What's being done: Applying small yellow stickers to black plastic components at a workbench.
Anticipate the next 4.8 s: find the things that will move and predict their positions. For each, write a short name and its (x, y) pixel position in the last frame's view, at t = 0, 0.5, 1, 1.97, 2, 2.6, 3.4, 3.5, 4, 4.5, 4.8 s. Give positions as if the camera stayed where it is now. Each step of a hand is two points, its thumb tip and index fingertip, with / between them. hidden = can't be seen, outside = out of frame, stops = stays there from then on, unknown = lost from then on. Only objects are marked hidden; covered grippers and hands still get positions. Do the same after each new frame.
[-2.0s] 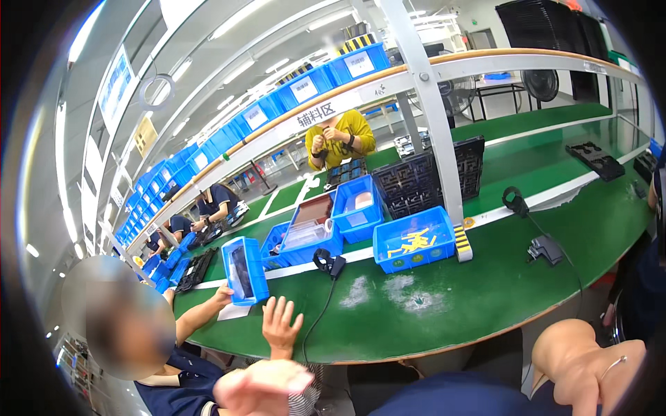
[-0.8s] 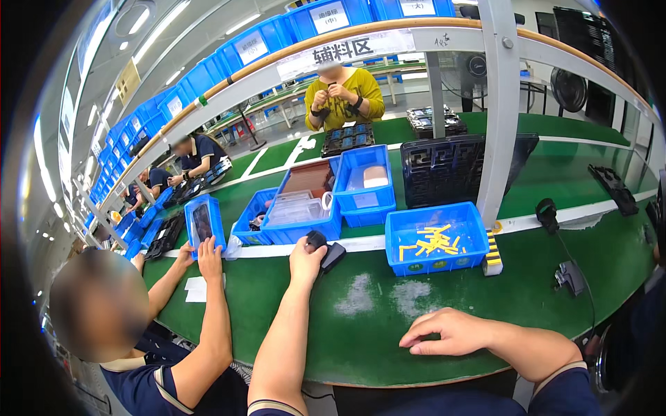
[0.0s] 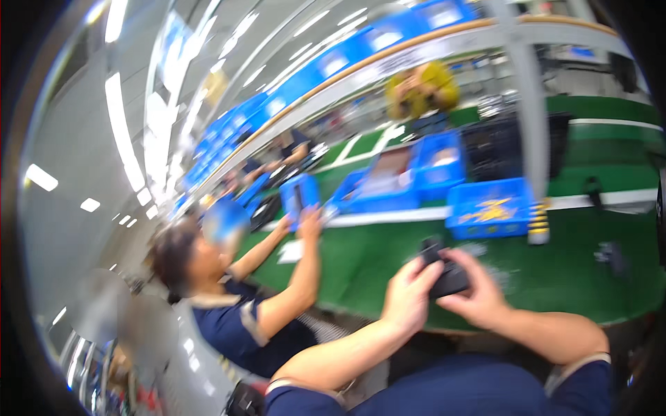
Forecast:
black wrist camera with strap: (443, 272) (449, 256) (457, 257) (451, 281) (450, 281) (432, 303) (434, 320) (439, 317) (433, 327) (434, 336) (429, 333)
left hand: (436, 264)/(442, 253) (434, 249)/(447, 224) (447, 249)/(452, 219) (458, 241)/(438, 199) (459, 240)/(435, 196) (474, 207)/(449, 168) (449, 192)/(438, 165) (449, 187)/(439, 162) (465, 208)/(472, 193) (493, 233)/(501, 220) (477, 217)/(479, 204)
right hand: (443, 302)/(453, 248) (459, 274)/(451, 242) (459, 256)/(462, 240) (442, 284)/(446, 272) (443, 282)/(446, 271) (420, 310)/(428, 295) (425, 329)/(432, 302) (426, 328)/(435, 303) (426, 336)/(431, 308) (427, 342)/(435, 320) (423, 343)/(433, 321)

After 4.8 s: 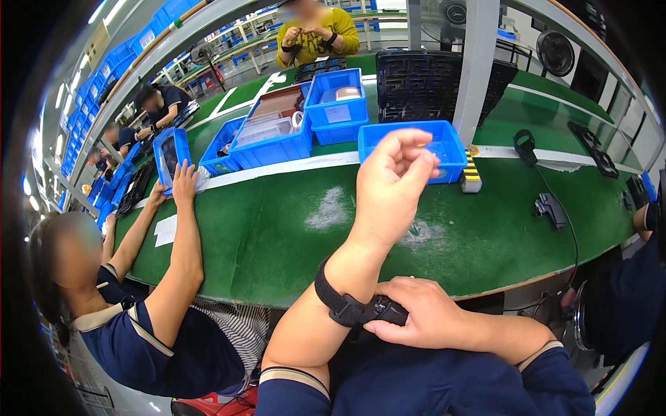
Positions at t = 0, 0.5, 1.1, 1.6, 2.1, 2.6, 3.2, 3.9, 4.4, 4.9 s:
black wrist camera with strap: (368, 310) (373, 297) (375, 294) (392, 302) (414, 311) (388, 337) (393, 345) hidden hidden hidden
black wrist camera with strap: (526, 148) (526, 148) (531, 150) (557, 135) (521, 229) (486, 230) (486, 244) (508, 285) (526, 327) (539, 370)
left hand: (435, 155)/(433, 138) (424, 171)/(426, 160) (437, 217)/(441, 209) (444, 235)/(448, 226) (483, 273)/(486, 210) (466, 255)/(457, 216) (476, 270)/(466, 239) (474, 279)/(484, 264) (477, 310)/(497, 298) (490, 322)/(513, 306)
right hand: (373, 328)/(376, 296) (477, 233)/(479, 211) (534, 171)/(540, 160) (553, 135)/(550, 127) (519, 206)/(511, 200) (500, 246)/(499, 225) (481, 229)/(475, 190) (502, 262)/(486, 212) (527, 346)/(528, 251) (548, 366)/(525, 316)

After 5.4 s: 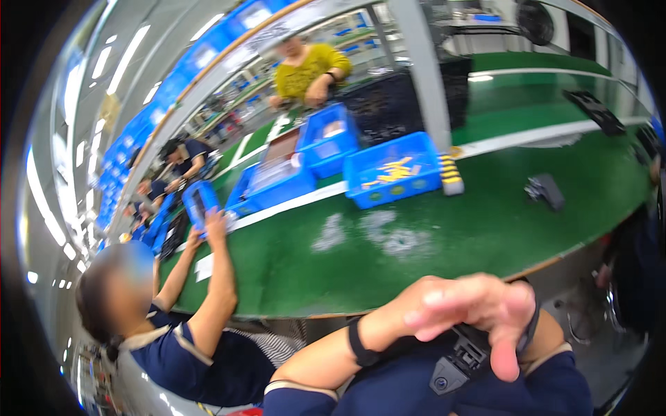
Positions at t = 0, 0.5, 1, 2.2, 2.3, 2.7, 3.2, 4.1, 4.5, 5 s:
black wrist camera with strap: (465, 359) (491, 333) (477, 347) (495, 337) (499, 320) (475, 270) (463, 280) (459, 277) (464, 284) (463, 312)
left hand: (463, 315)/(483, 296) (458, 313)/(477, 297) (466, 313)/(476, 292) (471, 324)/(483, 304) (466, 331)/(484, 305) (484, 294)/(465, 245) (478, 296)/(460, 270) (467, 296)/(455, 264) (423, 239)/(455, 230) (464, 249)/(468, 235)
right hand: (498, 385)/(490, 308) (537, 336)/(492, 183) (441, 271)/(423, 203) (402, 277)/(382, 238) (416, 246)/(405, 210) (444, 176)/(437, 151) (428, 170)/(433, 154) (439, 152)/(429, 149) (440, 136)/(420, 136) (439, 139)/(399, 143)

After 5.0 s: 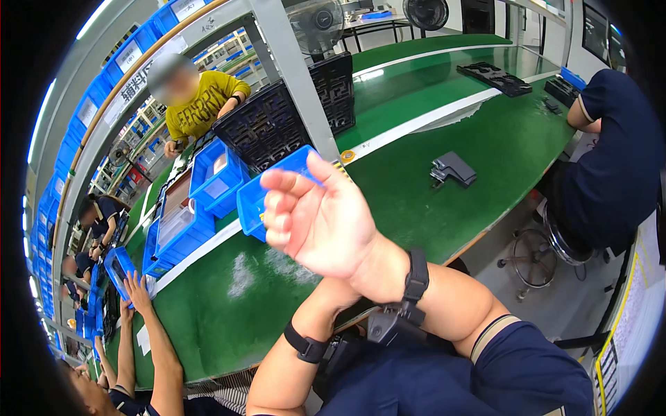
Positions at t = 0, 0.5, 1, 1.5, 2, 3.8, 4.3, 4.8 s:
black wrist camera with strap: (401, 318) (404, 330) (392, 284) (386, 267) (381, 261) hidden hidden hidden
left hand: (379, 258)/(380, 241) (403, 282)/(410, 273) (375, 256)/(377, 241) (398, 278)/(383, 252) (385, 263)/(378, 244) (247, 226)/(247, 220) unknown
right hand: (316, 155)/(267, 174) (251, 247)/(238, 251) (289, 199)/(283, 187) (315, 162)/(314, 154) (312, 164)/(309, 161) (299, 349)/(296, 376) (605, 278)/(586, 288) (491, 189)/(487, 195)

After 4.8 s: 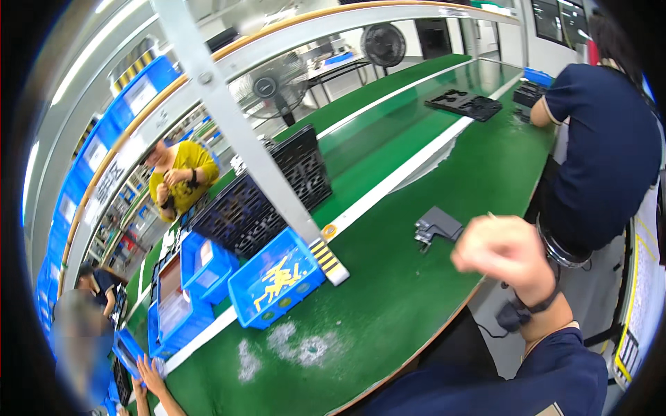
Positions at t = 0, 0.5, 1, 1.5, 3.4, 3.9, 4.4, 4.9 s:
black L-shaped plastic component: (438, 227) (438, 227) (438, 227) (438, 227) (438, 227) (440, 225) (355, 340) (322, 368)
black L-shaped plastic component: hidden (531, 115) (531, 115) (529, 118) (439, 222) (437, 219) (350, 330) (321, 359)
left hand: outside (372, 355)/(374, 342) (358, 341)/(358, 340) (365, 333)/(368, 335) unknown
right hand: (493, 261)/(489, 267) (497, 147)/(496, 146) (527, 123)/(534, 118) (536, 120)/(537, 123) (448, 238)/(442, 202) (457, 228)/(446, 193) (375, 338)/(359, 324) (323, 264)/(340, 269)

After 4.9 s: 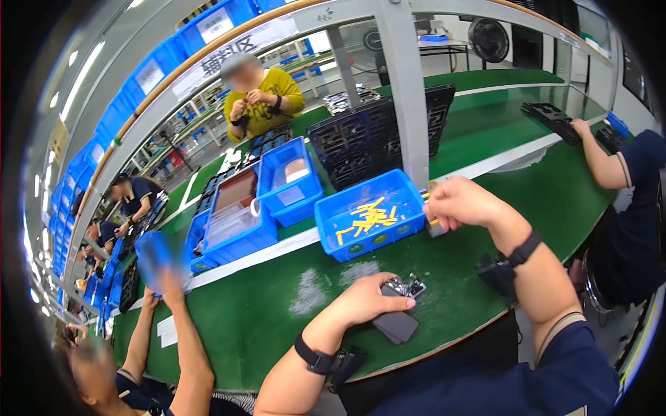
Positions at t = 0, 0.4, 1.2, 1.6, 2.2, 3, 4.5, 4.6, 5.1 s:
black L-shaped plastic component: (398, 317) (399, 302) stops
black L-shaped plastic component: (399, 308) (397, 297) (397, 297) (397, 297) (397, 297) (397, 297) (403, 290) stops
yellow and black striped sticker sheet: (429, 203) (428, 207) (420, 200) (393, 223) (387, 240) (411, 236) (413, 258) stops
left hand: (412, 303)/(398, 285) (420, 324)/(387, 268) (351, 255)/(350, 241) (343, 252)/(343, 243) (375, 268)/(367, 247) (350, 284)/(346, 281) (393, 281)/(390, 263) stops
right hand: (425, 215)/(436, 225) (432, 214)/(443, 211) (424, 205)/(428, 209) (403, 232)/(410, 228) (388, 246)/(388, 253) (393, 247)/(390, 238) (400, 262)/(396, 253) (399, 263)/(395, 253) (399, 263)/(398, 248)

